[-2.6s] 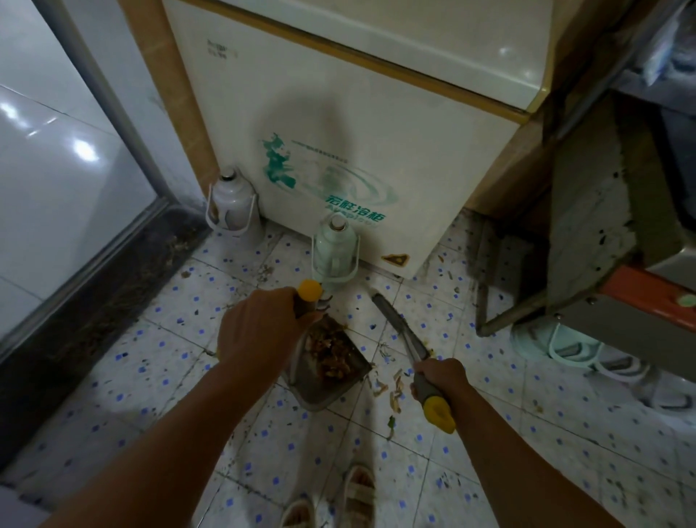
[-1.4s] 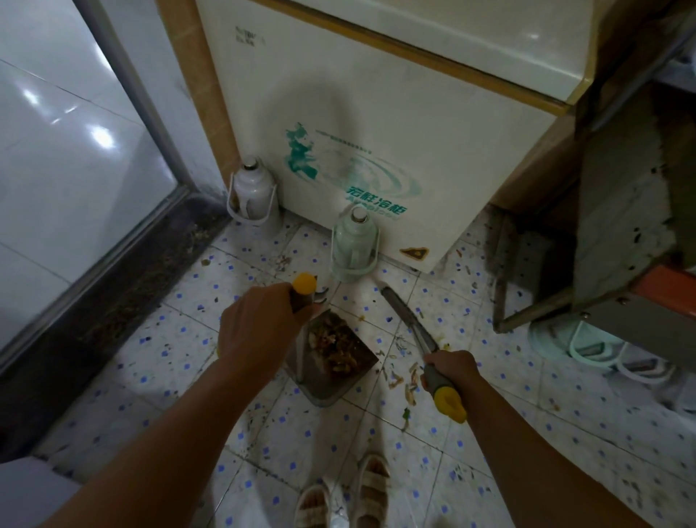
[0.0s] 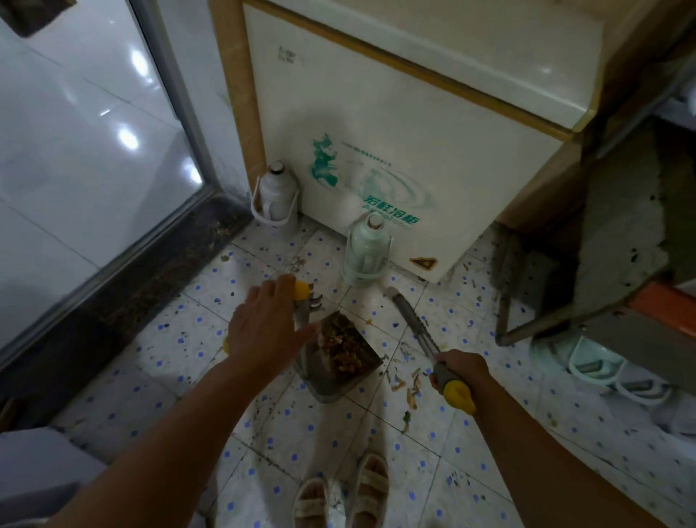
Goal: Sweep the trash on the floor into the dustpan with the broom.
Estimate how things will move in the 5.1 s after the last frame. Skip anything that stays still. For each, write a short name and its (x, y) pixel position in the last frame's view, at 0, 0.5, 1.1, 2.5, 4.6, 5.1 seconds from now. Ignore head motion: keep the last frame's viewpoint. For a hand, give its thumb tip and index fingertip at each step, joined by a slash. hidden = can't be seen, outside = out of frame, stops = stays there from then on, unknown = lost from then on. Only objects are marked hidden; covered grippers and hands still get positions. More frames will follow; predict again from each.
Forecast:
grey broom with yellow-tipped handle: (425, 342) (488, 325) (554, 280) (527, 260) (535, 327) (554, 302)
left hand: (321, 322)/(293, 273) (473, 297)/(450, 247) (569, 269)/(549, 244) (524, 242)/(515, 233) (552, 282)/(537, 274) (541, 281)/(525, 271)
right hand: (432, 359)/(433, 363) (496, 337)/(491, 340) (558, 297)/(558, 307) (529, 265)/(537, 267) (541, 336)/(541, 339) (554, 313)/(560, 315)

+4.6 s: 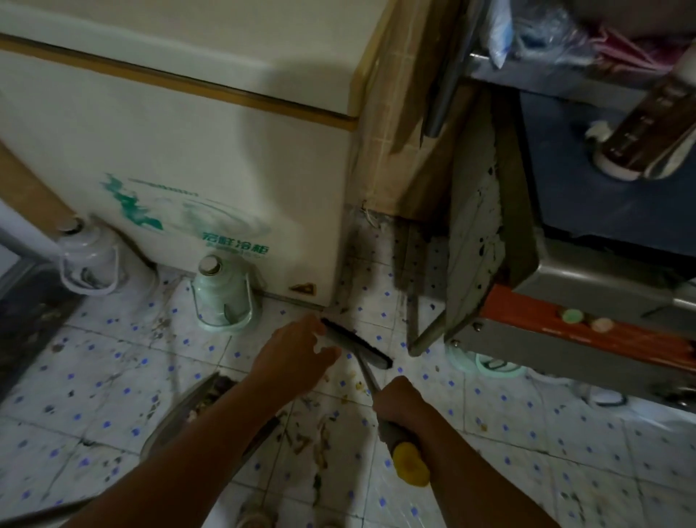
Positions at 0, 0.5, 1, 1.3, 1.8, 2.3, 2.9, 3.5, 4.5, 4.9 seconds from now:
grey broom with yellow-tipped handle: (371, 383) (374, 352) (339, 399) (324, 463) (346, 432) outside outside outside (225, 501) (236, 435)
long-handled grey dustpan: (190, 416) (190, 416) (190, 416) (190, 416) (190, 416) (190, 416) (190, 416) (166, 471) (180, 473) (188, 477)
pile of food scraps: (313, 441) (313, 441) (313, 441) (313, 441) (313, 441) (298, 450) (301, 441) stops
left hand: (340, 342)/(327, 330) (310, 353)/(299, 336) (275, 387)/(269, 366) (244, 416)/(239, 392) (219, 470)/(213, 439) outside/(144, 508) outside outside outside outside
right hand: (378, 395)/(379, 400) (379, 367)/(380, 372) (347, 416)/(356, 410) (330, 486)/(338, 484) (345, 451)/(361, 454) outside outside outside (245, 510)/outside (252, 432)/(254, 464)

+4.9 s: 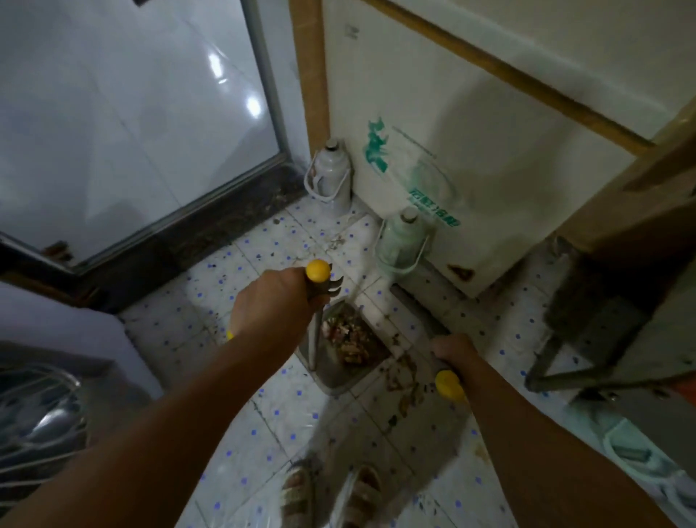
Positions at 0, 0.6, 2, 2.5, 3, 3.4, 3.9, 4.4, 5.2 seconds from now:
grey broom with yellow-tipped handle: (431, 334) (407, 395) (471, 441) outside (578, 484) (571, 514) (605, 509) outside (523, 513)
long-handled grey dustpan: (339, 346) (325, 381) (388, 477) outside outside outside outside outside outside
pile of food scraps: (402, 381) (402, 381) (417, 402) (437, 463) (449, 457) stops
left hand: (326, 290)/(308, 284) (298, 333)/(282, 329) outside outside outside outside outside outside outside
right hand: (439, 339)/(438, 358) (425, 398)/(430, 409) (488, 443)/(497, 443) outside (607, 507)/(604, 482) outside/(587, 508) outside/(618, 515) outside (544, 526)/(539, 504)

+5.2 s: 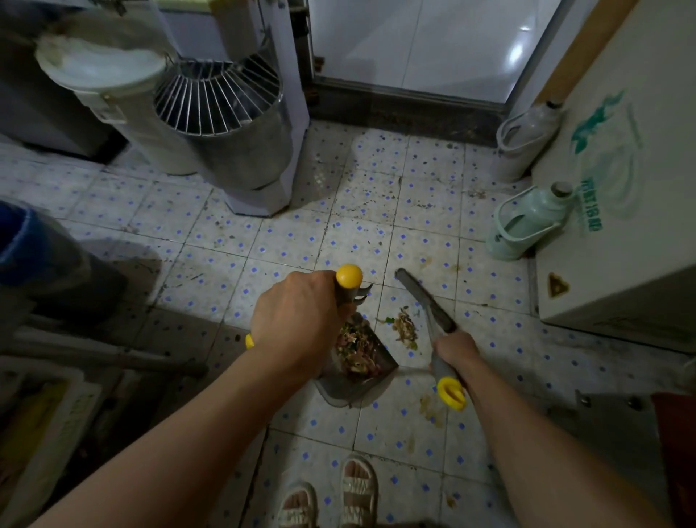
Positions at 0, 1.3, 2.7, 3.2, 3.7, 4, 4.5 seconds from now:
grey broom with yellow-tipped handle: (432, 331) (415, 343) hidden hidden (394, 389) (372, 438) (386, 457)
long-handled grey dustpan: (355, 359) (341, 378) (311, 439) (329, 458) (309, 464) (298, 482) (272, 525)
pile of food scraps: (405, 328) (374, 342) (338, 391) (344, 399) (335, 408) (331, 417) (320, 434)
left hand: (352, 293)/(336, 288) (330, 314)/(314, 309) (298, 360)/(275, 359) (308, 377)/(288, 376) (292, 390)/(268, 387) (281, 401)/(258, 396) (258, 438)/(236, 432)
right hand: (438, 342)/(447, 346) (426, 351)/(421, 354) unknown

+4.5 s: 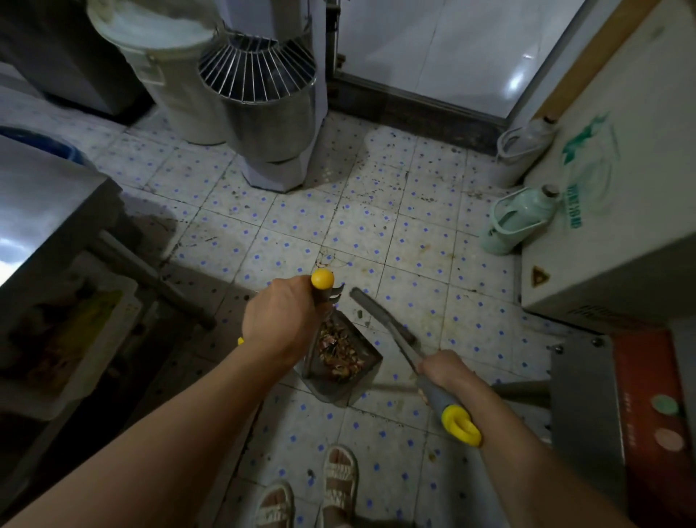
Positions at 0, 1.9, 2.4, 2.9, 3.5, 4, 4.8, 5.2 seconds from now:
grey broom with yellow-tipped handle: (407, 352) (408, 431) (389, 419) (411, 428) (397, 446) (415, 442) (410, 485) (418, 502)
long-handled grey dustpan: (337, 356) (300, 428) (310, 425) (313, 441) (319, 440) (318, 445) (330, 484) outside
pile of food scraps: (341, 352) (308, 428) (317, 423) (318, 440) (327, 438) (325, 443) (336, 480) outside
left hand: (332, 293)/(311, 294) (301, 353)/(282, 341) (311, 345)/(288, 338) (306, 359)/(283, 354) (316, 357)/(293, 351) (313, 372)/(290, 366) (301, 422)/(276, 414) (295, 464)/(271, 452)
right hand: (424, 363)/(426, 370) (427, 459)/(433, 453) (401, 438)/(407, 442) (430, 455)/(440, 449) (420, 478)/(423, 472) (425, 461)/(432, 468) (422, 512)/(437, 513) outside/(448, 517)

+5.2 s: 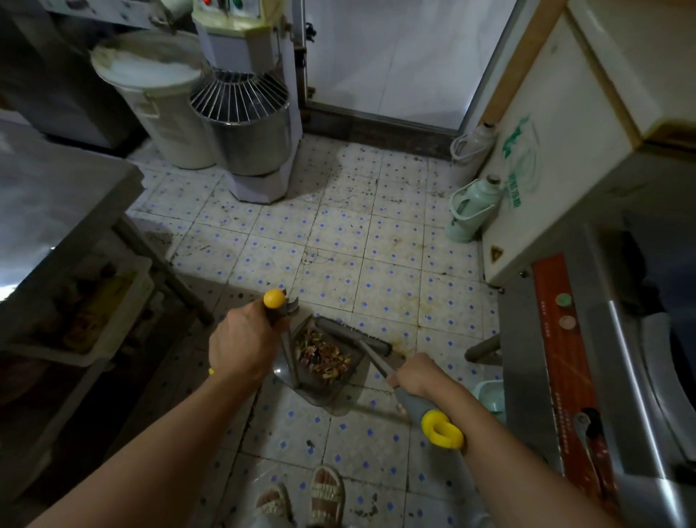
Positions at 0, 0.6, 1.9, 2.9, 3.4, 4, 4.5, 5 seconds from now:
grey broom with yellow-tipped handle: (381, 364) (359, 385) outside outside outside outside hidden hidden
long-handled grey dustpan: (319, 359) (282, 393) outside hidden hidden hidden hidden hidden
pile of food scraps: (324, 357) (291, 395) outside hidden hidden hidden hidden hidden
left hand: (287, 313)/(271, 313) (247, 338)/(230, 338) outside unknown
right hand: (386, 379)/(403, 372) (361, 402)/(379, 400) outside outside outside outside unknown

